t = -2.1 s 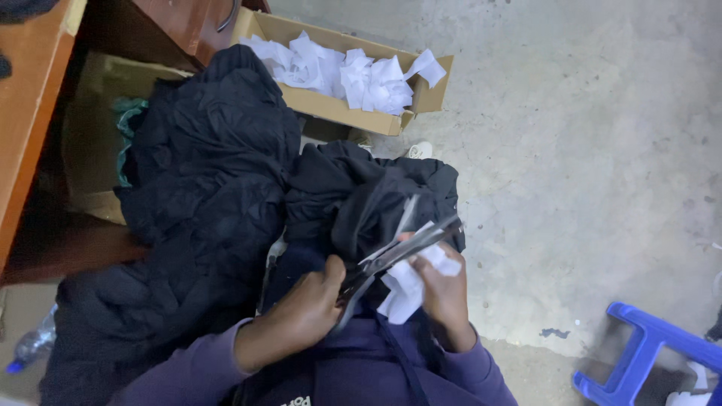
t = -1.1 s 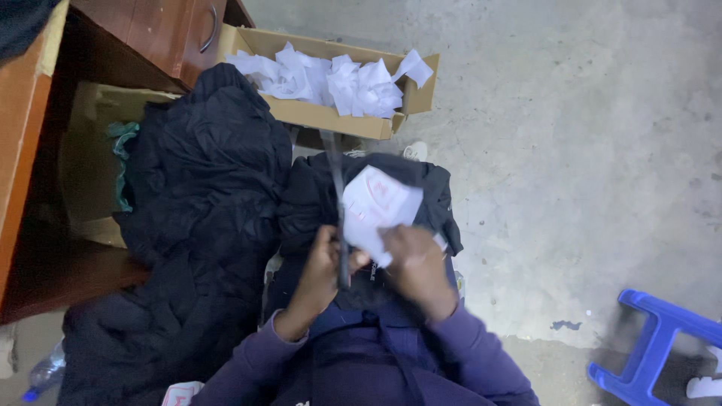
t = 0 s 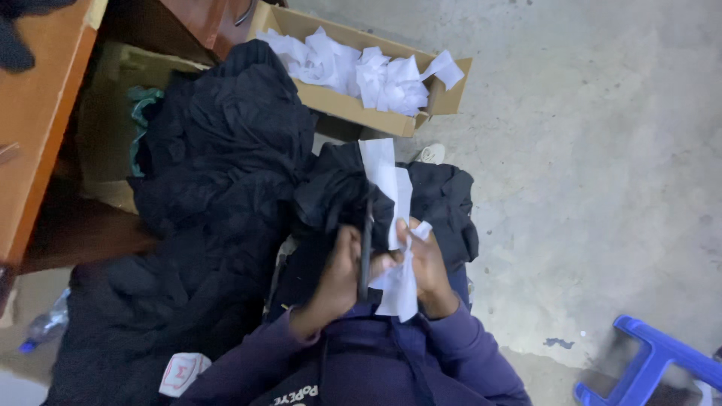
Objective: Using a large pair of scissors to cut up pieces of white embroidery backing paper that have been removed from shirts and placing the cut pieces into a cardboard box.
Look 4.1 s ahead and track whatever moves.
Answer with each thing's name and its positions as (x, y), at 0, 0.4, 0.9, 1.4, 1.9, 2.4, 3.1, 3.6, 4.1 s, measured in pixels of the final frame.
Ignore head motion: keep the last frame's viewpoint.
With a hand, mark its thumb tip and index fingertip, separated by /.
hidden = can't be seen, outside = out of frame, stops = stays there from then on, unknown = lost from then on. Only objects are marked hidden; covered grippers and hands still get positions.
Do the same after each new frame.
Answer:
large scissors: (368, 231) (389, 218) (375, 278) (362, 283) (366, 283) (389, 253) (385, 247) (349, 266) (359, 289)
bunch of white backing paper scraps: (400, 265) (437, 248) (437, 234) (445, 217) (440, 213) (423, 220) (413, 231) (417, 253) (420, 269)
black embroidered shirt: (344, 197) (359, 190) (368, 198) (369, 203) (366, 199) (367, 199) (368, 197) (357, 199) (362, 203)
left hand: (387, 266)/(370, 245) (406, 250)/(397, 225) (354, 321)/(350, 306) (341, 330)/(339, 316) (343, 334)/(336, 321) (375, 313)/(364, 293) (375, 294)/(360, 279) (308, 293)/(314, 286) (336, 334)/(325, 317)
right hand: (399, 230)/(401, 234) (424, 249)/(424, 257) (442, 213)/(431, 214) (445, 211)/(438, 217) (440, 209)/(438, 229) (415, 234)/(408, 228) (407, 246)/(408, 255) (418, 244)/(412, 246) (414, 255)/(411, 258)

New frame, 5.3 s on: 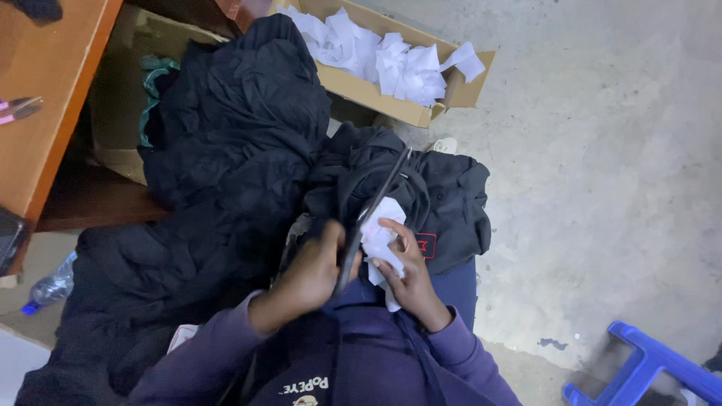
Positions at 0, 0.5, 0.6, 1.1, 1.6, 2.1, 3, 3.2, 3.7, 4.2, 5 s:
large scissors: (361, 223) (328, 190) (248, 210) outside (369, 168) (350, 174) (397, 229) (343, 215) (410, 235) (319, 159) (375, 163)
bunch of white backing paper scraps: (386, 257) (425, 255) (431, 254) (429, 243) (444, 79) (434, 65) (438, 92) stops
white backing paper sheet: hidden hidden hidden hidden hidden hidden (484, 256) (397, 254) (432, 298) (477, 190) (449, 238)
black embroidered shirt: (367, 186) (332, 205) (277, 231) (147, 280) stops
black embroidered shirt: (453, 212) (453, 212) (453, 212) (453, 212) (453, 212) (453, 212) (454, 267) (429, 258) (424, 234) (428, 216) (434, 186)
left hand: (360, 267)/(344, 251) (311, 233)/(312, 206) (221, 276)/(223, 238) (69, 317)/(90, 292) (383, 217)/(374, 210) (367, 217)/(365, 210) (395, 286)/(386, 261) (377, 271)/(363, 238) (409, 302)/(412, 267) (361, 201)/(344, 188) (404, 213)/(382, 191)
right hand: (375, 265)/(373, 262) (419, 245)/(425, 236) (423, 240)/(428, 234) (429, 233)/(425, 236) (448, 56)/(454, 46) (458, 36)/(450, 37) (448, 287)/(463, 275) (379, 315)/(371, 293) (442, 268)/(454, 275) (475, 233)/(478, 240) (426, 267)/(428, 265)

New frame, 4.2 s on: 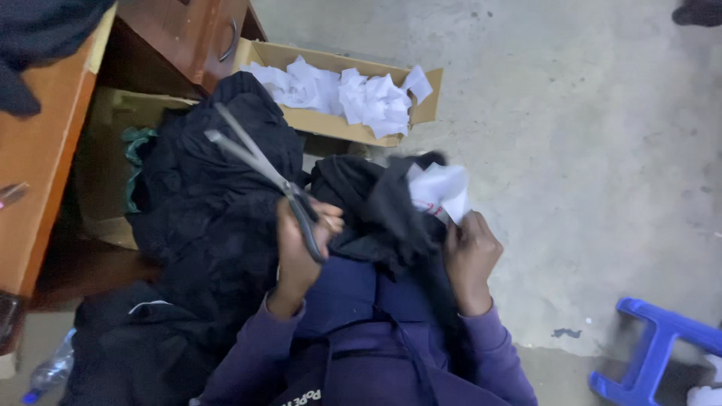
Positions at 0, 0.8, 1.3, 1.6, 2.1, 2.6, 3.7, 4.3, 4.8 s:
large scissors: (288, 188) (344, 184) (324, 176) (320, 171) (337, 160) (302, 156) (318, 170) (350, 288) (362, 255)
white backing paper sheet: (440, 189) (427, 240) (417, 231) (401, 243) (430, 215) (365, 211) (395, 195) (409, 168) (399, 183)
black embroidered shirt: (378, 214) (383, 191) (374, 184) (373, 183) (387, 210) (364, 192) (350, 202) (347, 190) (337, 198)
left hand: (333, 219)/(315, 211) (380, 224)/(355, 208) (347, 218)/(333, 201) (339, 212)/(325, 193) (366, 208)/(346, 188) (340, 198)/(324, 180) (337, 198)/(317, 187) (346, 337)/(335, 325) (361, 307)/(346, 291)
right hand: (447, 230)/(451, 236) (411, 272)/(414, 270) (441, 280)/(474, 237) (433, 239)/(425, 237) (441, 224)/(446, 242) (386, 245)/(385, 220) (408, 228)/(398, 239) (407, 207)/(411, 189) (389, 232)/(393, 215)

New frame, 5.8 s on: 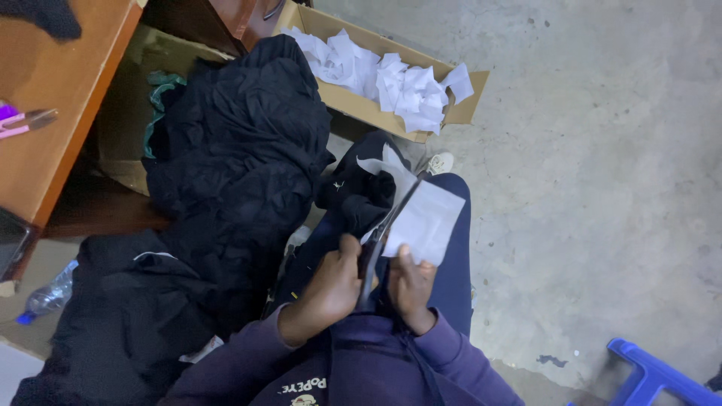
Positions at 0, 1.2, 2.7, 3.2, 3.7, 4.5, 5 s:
large scissors: (380, 235) (378, 296) (380, 273) (364, 288) (381, 292) (374, 293) (373, 288)
white backing paper sheet: (420, 214) (447, 249) (425, 262) (444, 299) (455, 301) (429, 302) (411, 297)
black embroidered shirt: (359, 189) (391, 194) (379, 197) (384, 201) stops
left hand: (367, 280)/(356, 261) (353, 332)/(348, 311) (355, 310)/(348, 285) (320, 305)/(327, 292) (360, 324)/(349, 307) (349, 328)/(340, 308) (351, 326)/(338, 306)
right hand: (410, 248)/(418, 238) (472, 252)/(459, 274) (436, 262)/(429, 267) (429, 274)/(430, 285) (441, 299)/(445, 282) (414, 303)/(418, 292) (396, 301)/(398, 296)

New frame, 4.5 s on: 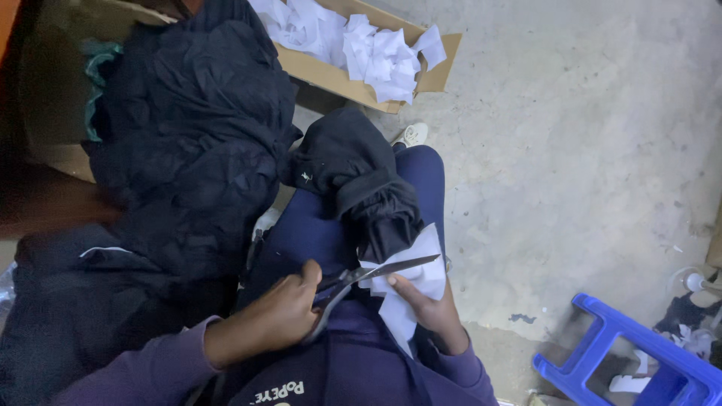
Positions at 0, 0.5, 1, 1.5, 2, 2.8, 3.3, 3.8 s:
large scissors: (352, 276) (350, 271) (339, 267) (316, 293) (331, 293) (331, 232) (304, 192) hidden
white backing paper sheet: (408, 282) (390, 279) (405, 283) (427, 293) (393, 301) (368, 294) (411, 266) (380, 236)
black embroidered shirt: (361, 180) (357, 180) (357, 181) (365, 191) (360, 195) (344, 186) (333, 190) outside
left hand: (327, 314)/(317, 295) (330, 312)/(315, 293) (293, 303)/(298, 282) (294, 330)/(284, 309) (307, 331)/(296, 314) (327, 274)/(317, 252) (312, 234)/(299, 203) outside
right hand: (393, 284)/(396, 273) (374, 284)/(376, 278) (426, 264)/(405, 263) (421, 271)/(419, 286) (388, 285)/(381, 282) (376, 279)/(378, 288) (435, 229)/(429, 232) (395, 189)/(400, 197)

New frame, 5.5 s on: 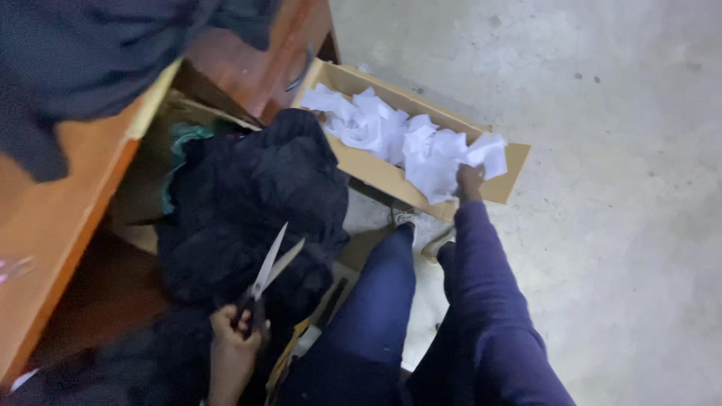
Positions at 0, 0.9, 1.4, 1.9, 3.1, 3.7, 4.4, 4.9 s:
large scissors: (257, 291) outside outside outside hidden hidden hidden hidden
white backing paper sheet: (468, 158) (489, 190) stops
black embroidered shirt: (254, 209) (254, 209) (254, 209) (261, 219) (454, 383) (441, 362) (441, 370) (436, 362)
pink thread snips: (11, 271) (11, 271) (121, 312) hidden hidden hidden outside (420, 401)
left hand: (267, 333)/(238, 320) outside (135, 334)/(142, 315) (279, 297)/(272, 290) outside (375, 375)/(363, 376) outside outside/(424, 402)
right hand: (440, 194)/(456, 156) (420, 314)/(422, 300) (420, 343)/(418, 328) (425, 373)/(419, 357) outside outside/(445, 398) outside/(448, 388) outside/(446, 373)

